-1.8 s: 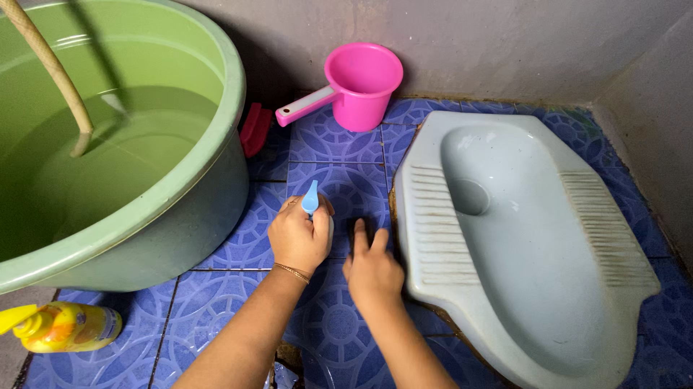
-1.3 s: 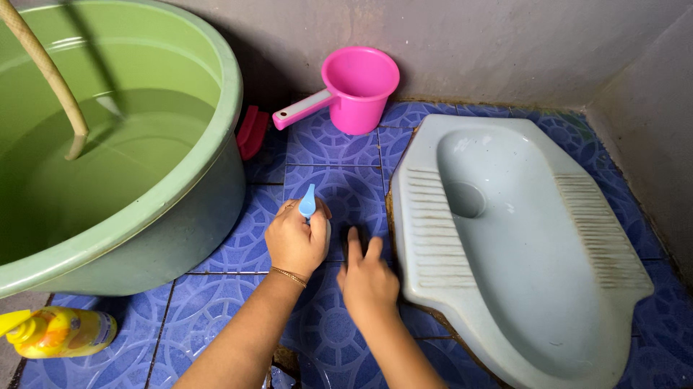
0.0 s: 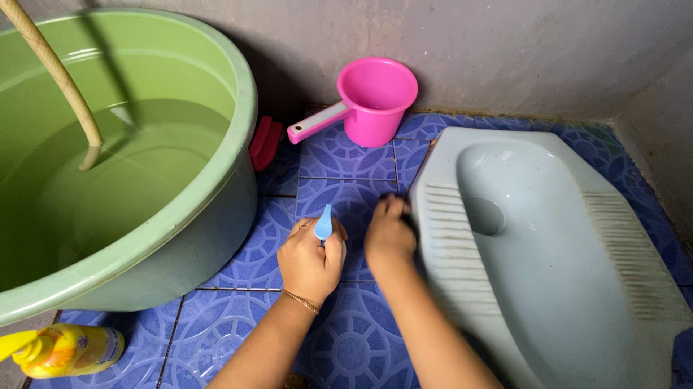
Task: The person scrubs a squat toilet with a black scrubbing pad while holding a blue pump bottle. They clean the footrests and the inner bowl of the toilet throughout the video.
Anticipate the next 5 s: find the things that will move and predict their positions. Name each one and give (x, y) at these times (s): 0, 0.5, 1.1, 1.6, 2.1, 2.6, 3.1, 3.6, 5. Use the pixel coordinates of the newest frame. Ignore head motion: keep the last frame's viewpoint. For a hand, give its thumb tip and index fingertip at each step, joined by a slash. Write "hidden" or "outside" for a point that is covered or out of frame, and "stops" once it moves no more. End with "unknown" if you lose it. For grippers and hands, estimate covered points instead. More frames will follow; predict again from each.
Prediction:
white bottle with blue pump: (327, 244) (326, 239) (325, 281) (319, 288) (320, 293) (318, 303) (318, 306) stops
black scrubbing pad: (390, 207) (374, 207) (361, 287) (371, 342) (381, 339) outside outside (353, 387) (420, 361)
left hand: (333, 228)/(340, 235) (333, 225)/(340, 231) (326, 247)/(336, 255) (322, 254)/(332, 264) (323, 263)/(332, 275) (325, 272)/(333, 284) (325, 277)/(333, 285) (326, 276)/(334, 284) (319, 276)/(329, 284)
right hand: (384, 221)/(392, 196) (373, 226)/(371, 194) (356, 318)/(355, 270) (363, 371)/(362, 325) (375, 366)/(373, 324) outside/(353, 372) outside/(345, 386) outside/(331, 381) outside/(403, 340)

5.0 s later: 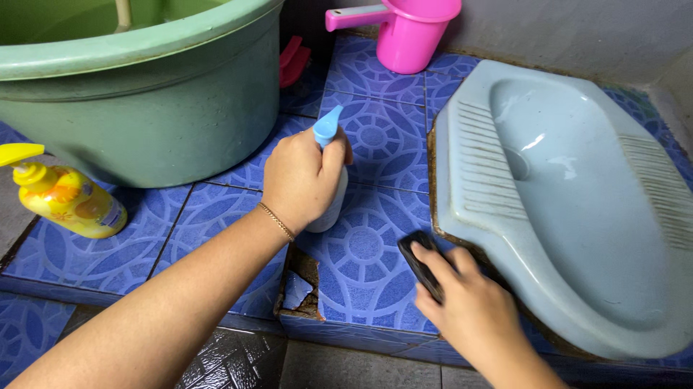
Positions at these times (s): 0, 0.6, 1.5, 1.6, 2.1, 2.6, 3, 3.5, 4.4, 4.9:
white bottle with blue pump: (327, 175) (328, 176) (341, 172) (343, 171) (358, 176) (383, 175) (396, 169) (400, 160) stops
black scrubbing pad: (427, 265) (407, 206) (423, 235) (410, 209) (414, 166) (463, 204) (469, 162) (466, 119) (448, 84) (433, 100)
left hand: (338, 138)/(346, 158) (337, 140)/(345, 159) (353, 136)/(357, 158) (356, 136)/(361, 154) (372, 142)/(374, 156) (399, 139)/(396, 154) (407, 136)/(404, 146) (413, 130)/(407, 140) (414, 127)/(414, 139) (414, 126)/(412, 143)
right hand: (414, 291)/(411, 244) (393, 226)/(400, 191) (395, 260)/(418, 226) (383, 231)/(405, 199) (397, 177)/(409, 152) (461, 233)/(447, 184) (468, 187)/(460, 145) (456, 142)/(456, 104) (444, 101)/(448, 78) (434, 123)/(430, 97)

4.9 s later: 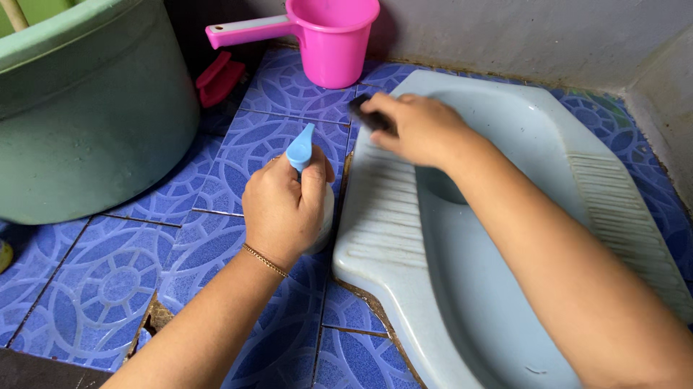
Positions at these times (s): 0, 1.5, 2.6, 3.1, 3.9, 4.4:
black scrubbing pad: (374, 116) (411, 127) (388, 185) (408, 176) (402, 222) (370, 254)
left hand: (317, 157)/(324, 175) (315, 158)/(324, 173) (318, 157)/(320, 167) (318, 157)/(321, 171) (321, 154)/(318, 164) (319, 152)/(319, 162)
right hand: (376, 142)/(372, 112) (402, 155)/(408, 120) (390, 216)/(391, 178) (399, 202)/(404, 167) (394, 264)/(388, 217) (379, 293)/(365, 240)

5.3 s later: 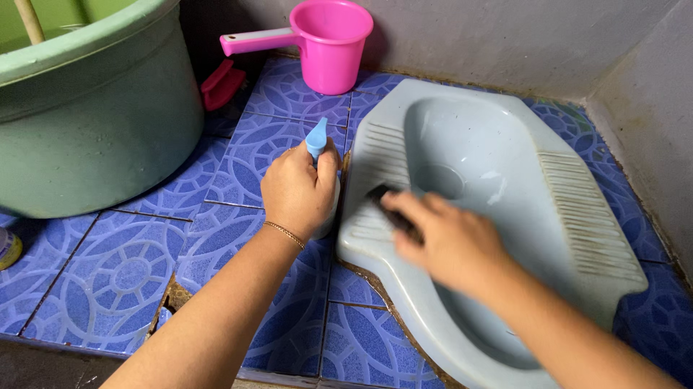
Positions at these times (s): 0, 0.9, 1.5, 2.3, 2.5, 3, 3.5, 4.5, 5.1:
white bottle with blue pump: (323, 184) (325, 186) (325, 182) (325, 181) (322, 191) (300, 226) (297, 227) stops
black scrubbing pad: (394, 211) (394, 146) (387, 113) (401, 239) (397, 246) (370, 255) (355, 261) (384, 275) (366, 259)
left hand: (328, 150)/(324, 159) (331, 151)/(324, 165) (333, 151)/(327, 160) (332, 148)/(336, 162) (329, 159)/(335, 172) (307, 190)/(316, 208) (302, 189)/(312, 207) stops
right hand: (397, 238)/(395, 202) (393, 168)/(396, 141) (382, 134)/(387, 104) (413, 269)/(382, 229) (409, 276)/(373, 239) (390, 299)/(358, 265) (371, 295)/(345, 269) (404, 297)/(367, 275) (389, 284)/(348, 264)

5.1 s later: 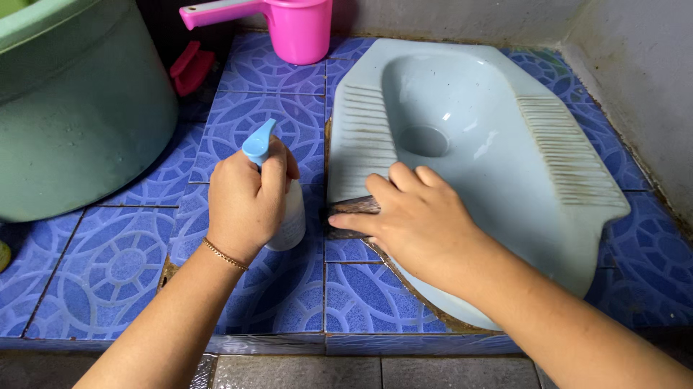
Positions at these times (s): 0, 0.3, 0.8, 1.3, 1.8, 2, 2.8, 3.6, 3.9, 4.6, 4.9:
white bottle with blue pump: (277, 192) (274, 193) (275, 192) (274, 192) (274, 189) (273, 158) (352, 126) (352, 124) (351, 123) (357, 122) (358, 119)
black scrubbing pad: (354, 217) (404, 162) (386, 169) (366, 189) (452, 237) (475, 229) (495, 222) (508, 198) (516, 190) (516, 199) (532, 163)
left hand: (277, 153)/(291, 176) (276, 152)/(289, 173) (274, 151)/(289, 176) (270, 153)/(284, 177) (270, 145)/(286, 168) (257, 98)/(278, 130) (360, 63)/(366, 98) (354, 64)/(363, 100) (351, 64)/(361, 100) (357, 51)/(364, 99) (360, 54)/(367, 97)
right hand: (379, 239)/(336, 224) (400, 191)/(386, 148) (389, 200)/(377, 155) (380, 213)/(355, 172) (448, 249)/(446, 210) (469, 251)/(473, 220) (490, 250)/(482, 217) (514, 228)/(499, 195) (525, 221)/(513, 190) (523, 219)/(504, 191) (533, 179)/(527, 147)

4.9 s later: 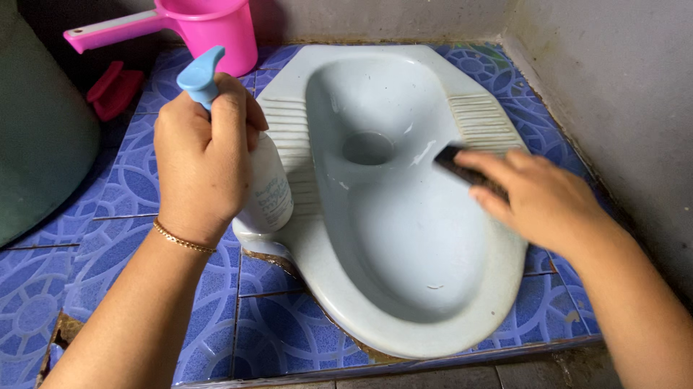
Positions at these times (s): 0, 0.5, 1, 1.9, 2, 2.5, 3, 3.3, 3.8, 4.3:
white bottle with blue pump: (247, 152) (249, 153) (254, 153) (253, 152) (252, 151) (255, 147) (259, 126) (261, 124) (262, 118) (262, 114)
black scrubbing pad: (470, 173) (480, 185) (515, 158) (518, 124) (481, 138) (485, 121) (492, 94) (487, 90) (455, 84) (417, 48)
left hand: (231, 84)/(258, 126) (232, 82)/(259, 128) (238, 79)/(263, 129) (233, 75)/(259, 126) (231, 76)/(260, 127) (240, 81)/(264, 122) (248, 65)/(267, 98) (251, 63)/(270, 96) (258, 62)/(275, 92) (258, 70)/(275, 94)
right hand: (472, 190)/(465, 156) (491, 206)/(482, 166) (513, 183)/(512, 144) (512, 141)/(518, 106) (490, 154)/(490, 119) (488, 142)/(491, 108) (486, 107)/(495, 78) (481, 105)/(489, 76) (459, 96)/(466, 67) (409, 62)/(421, 34)

